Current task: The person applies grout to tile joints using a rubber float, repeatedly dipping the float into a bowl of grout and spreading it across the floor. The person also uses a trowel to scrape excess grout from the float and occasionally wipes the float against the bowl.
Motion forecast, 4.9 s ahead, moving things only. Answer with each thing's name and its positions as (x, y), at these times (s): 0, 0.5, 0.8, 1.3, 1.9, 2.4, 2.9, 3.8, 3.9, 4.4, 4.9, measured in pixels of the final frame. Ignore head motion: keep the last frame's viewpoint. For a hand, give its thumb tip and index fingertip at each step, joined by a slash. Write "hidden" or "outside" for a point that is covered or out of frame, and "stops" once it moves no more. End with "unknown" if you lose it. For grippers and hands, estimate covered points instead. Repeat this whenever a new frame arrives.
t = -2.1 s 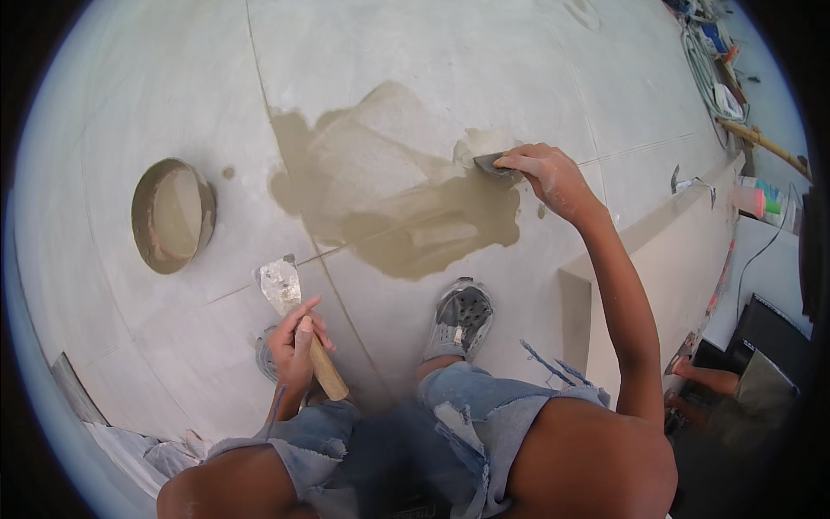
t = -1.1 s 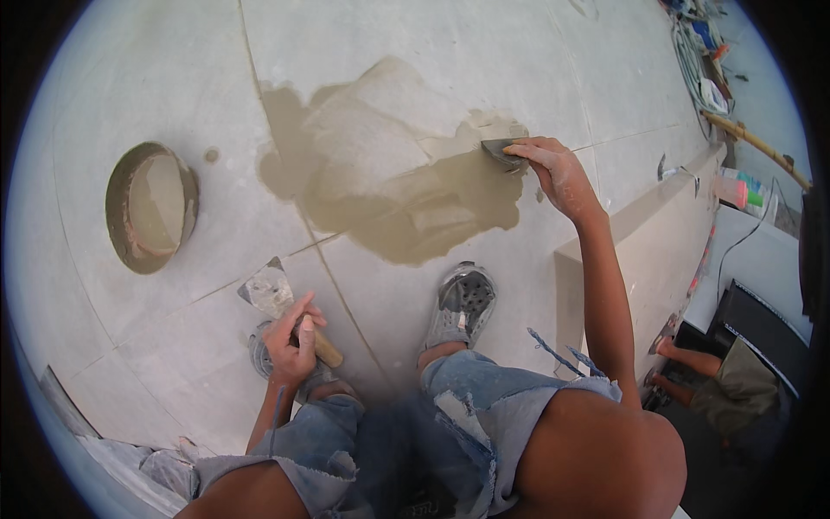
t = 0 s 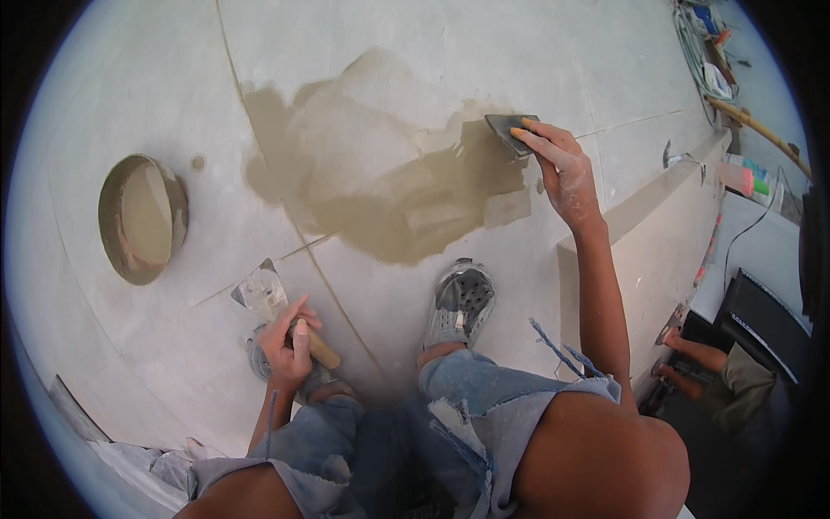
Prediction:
dark rubber grout float: (514, 134) (464, 133) (258, 97) (340, 185) (375, 207) (364, 217) (376, 245) (461, 151) (489, 151) (489, 142) (531, 222)
wooden-handled metal trowel: (284, 317) (298, 312) (300, 311) (303, 310) (293, 313) (293, 316) (288, 313) (282, 316) stops
left hand: (300, 323)/(304, 297) (317, 319)/(316, 292) (319, 314)/(316, 290) (320, 316)/(321, 291) (310, 317)/(313, 292) (301, 316)/(309, 293) (296, 318)/(307, 293) (289, 321)/(299, 296) stops
right hand: (536, 149)/(519, 131) (497, 138)/(469, 126) (289, 84)/(260, 91) (369, 156)/(335, 173) (396, 199)/(378, 210) (388, 236)/(375, 241) (399, 263)/(381, 270) (494, 165)/(467, 166) (517, 162)/(493, 161) (514, 152)/(492, 145) (545, 244)/(530, 226)

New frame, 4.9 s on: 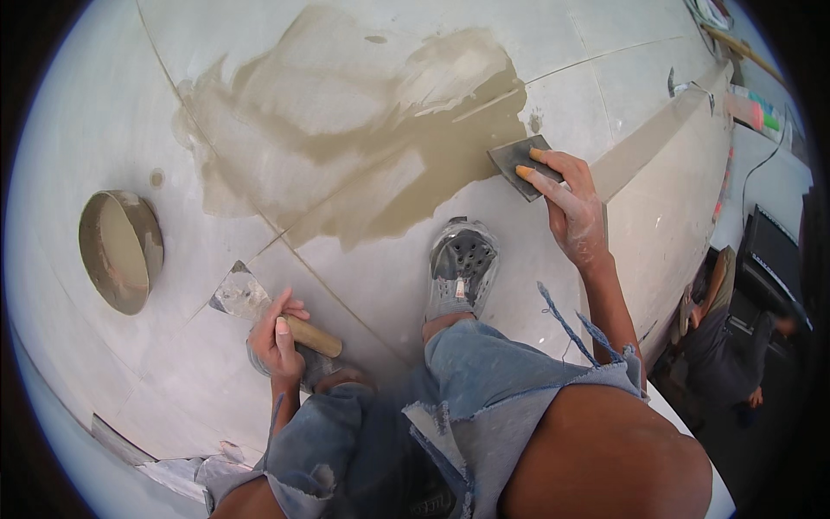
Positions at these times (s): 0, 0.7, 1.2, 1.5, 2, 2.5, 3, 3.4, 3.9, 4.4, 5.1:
dark rubber grout float: (525, 166) (503, 69) (495, 78) (487, 87) (438, 72) (218, 120) (443, 137) (322, 82) (493, 99) (496, 78) (500, 99)
left hand: (278, 320)/(286, 289) (278, 319)/(286, 290) (279, 320)/(286, 289) (278, 319)/(284, 290) (287, 316)/(289, 289) (298, 310)/(296, 285) (297, 313)/(301, 285) (287, 312)/(293, 286) (290, 312)/(296, 286) (284, 311)/(288, 287) (282, 312)/(287, 288)
right hand: (546, 189)/(525, 171) (531, 88)/(510, 67) (527, 84)/(504, 71) (514, 94)/(492, 85) (477, 82)/(447, 72) (238, 91)/(221, 107) (458, 139)/(438, 142) (368, 60)/(336, 73) (527, 99)/(497, 92) (527, 86)/(500, 71) (533, 109)/(504, 91)

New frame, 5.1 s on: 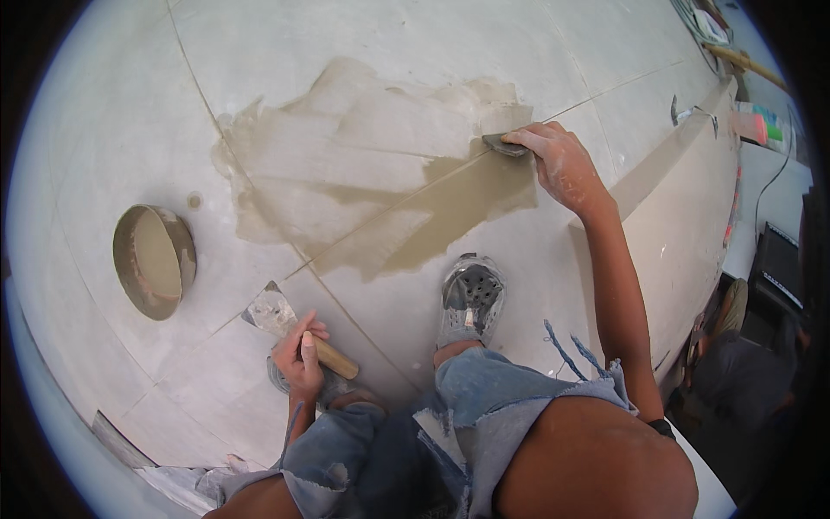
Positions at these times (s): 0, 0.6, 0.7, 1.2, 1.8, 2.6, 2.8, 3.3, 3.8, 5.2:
dark rubber grout float: (508, 143) (529, 222) (524, 217) (517, 193) (515, 180) (458, 112) (497, 135) (444, 151) (305, 192) (453, 175)
right hand: (539, 151)/(512, 134) (547, 244)/(526, 219) (537, 240)/(518, 216) (535, 215)/(513, 190) (534, 201)/(509, 175) (498, 119)/(456, 108) (530, 142)/(496, 133) (478, 155)/(441, 155) (325, 189)/(312, 196) (473, 188)/(454, 189)

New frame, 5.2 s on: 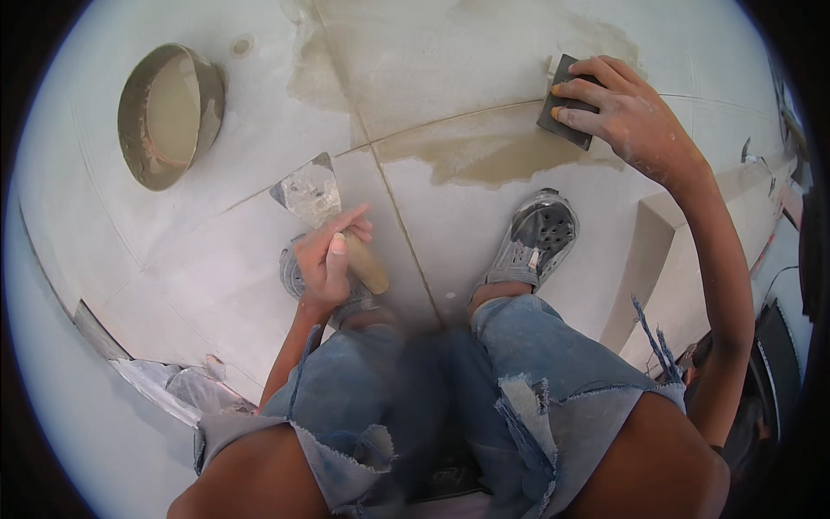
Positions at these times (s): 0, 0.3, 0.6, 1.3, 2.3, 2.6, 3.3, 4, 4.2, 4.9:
dark rubber grout float: (571, 103) (440, 163) (594, 122) (597, 129) (610, 159) (600, 181) (611, 171) (615, 63) (621, 94) (614, 68)
left hand: (340, 233)/(364, 205) (319, 238)/(359, 202) (320, 237)/(358, 204) (317, 241)/(353, 205) (314, 241)/(349, 206) (314, 240)/(349, 206) (321, 236)/(352, 205) (321, 233)/(352, 202) stops
right hand: (588, 124)/(566, 117) (474, 200)/(465, 192) (607, 145)/(589, 138) (610, 154)/(591, 143) (612, 186)/(606, 152) (603, 205)/(594, 172) (613, 198)/(605, 164) (645, 89)/(621, 55) (651, 109)/(624, 87) (644, 88)/(619, 62)

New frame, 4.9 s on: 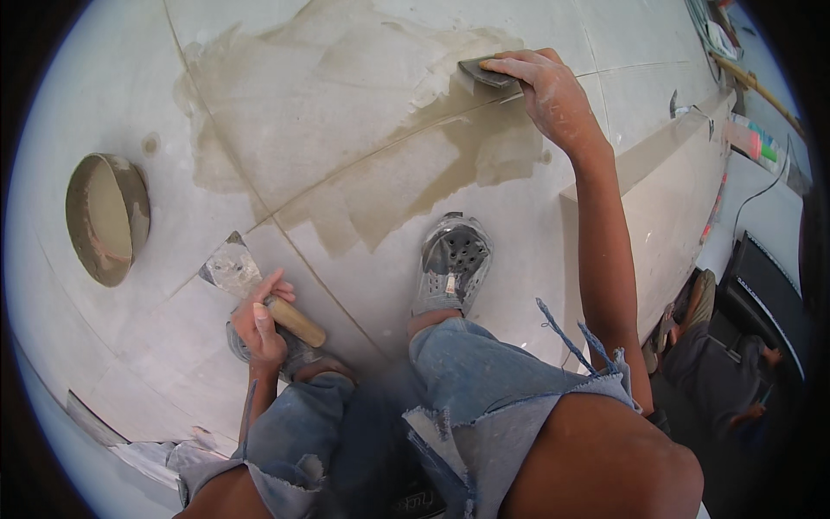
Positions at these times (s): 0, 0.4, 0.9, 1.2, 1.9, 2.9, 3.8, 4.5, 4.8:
dark rubber grout float: (489, 73) (491, 78) (485, 116) (333, 55) (455, 119) (207, 136) (419, 114) (447, 89) (488, 83)
left hand: (255, 306)/(278, 272) (255, 304)/(277, 271) (263, 308)/(279, 275) (277, 297)/(286, 269) (272, 304)/(290, 270) (279, 297)/(290, 263) (261, 306)/(283, 273) (268, 310)/(285, 276) (261, 309)/(281, 277)
right hand: (525, 81)/(492, 65) (530, 85)/(495, 63) (515, 115)/(485, 109) (386, 41)/(342, 44) (482, 120)/(453, 124) (231, 109)/(228, 126) (438, 129)/(426, 139) (473, 92)/(442, 104) (526, 87)/(487, 79)

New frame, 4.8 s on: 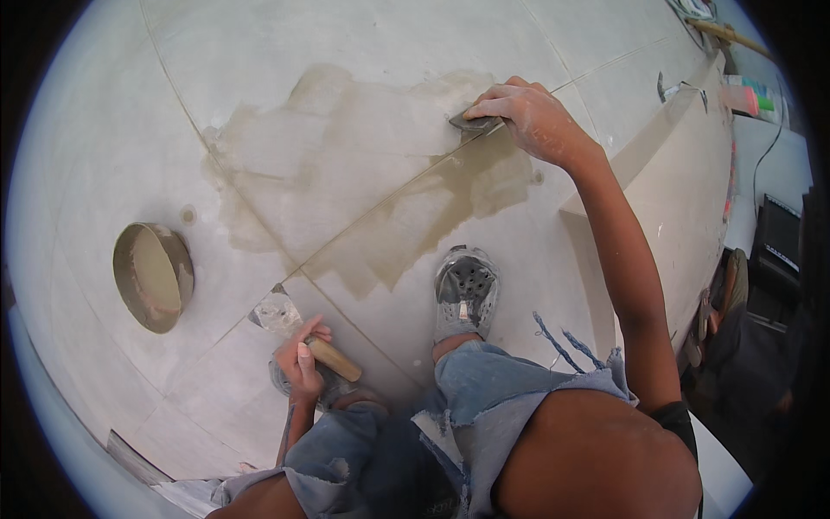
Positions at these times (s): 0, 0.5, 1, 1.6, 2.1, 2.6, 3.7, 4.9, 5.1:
dark rubber grout float: (476, 121) (534, 175) (515, 184) (509, 166) (507, 157) (500, 112) (464, 199) (509, 161) (500, 185)
right hand: (511, 117)/(474, 117) (557, 190)/(531, 168) (534, 203)/(508, 182) (527, 182)/(502, 163) (525, 171)/(500, 152) (529, 123)/(496, 105) (477, 228)/(455, 197) (522, 185)/(502, 157) (519, 200)/(495, 173)

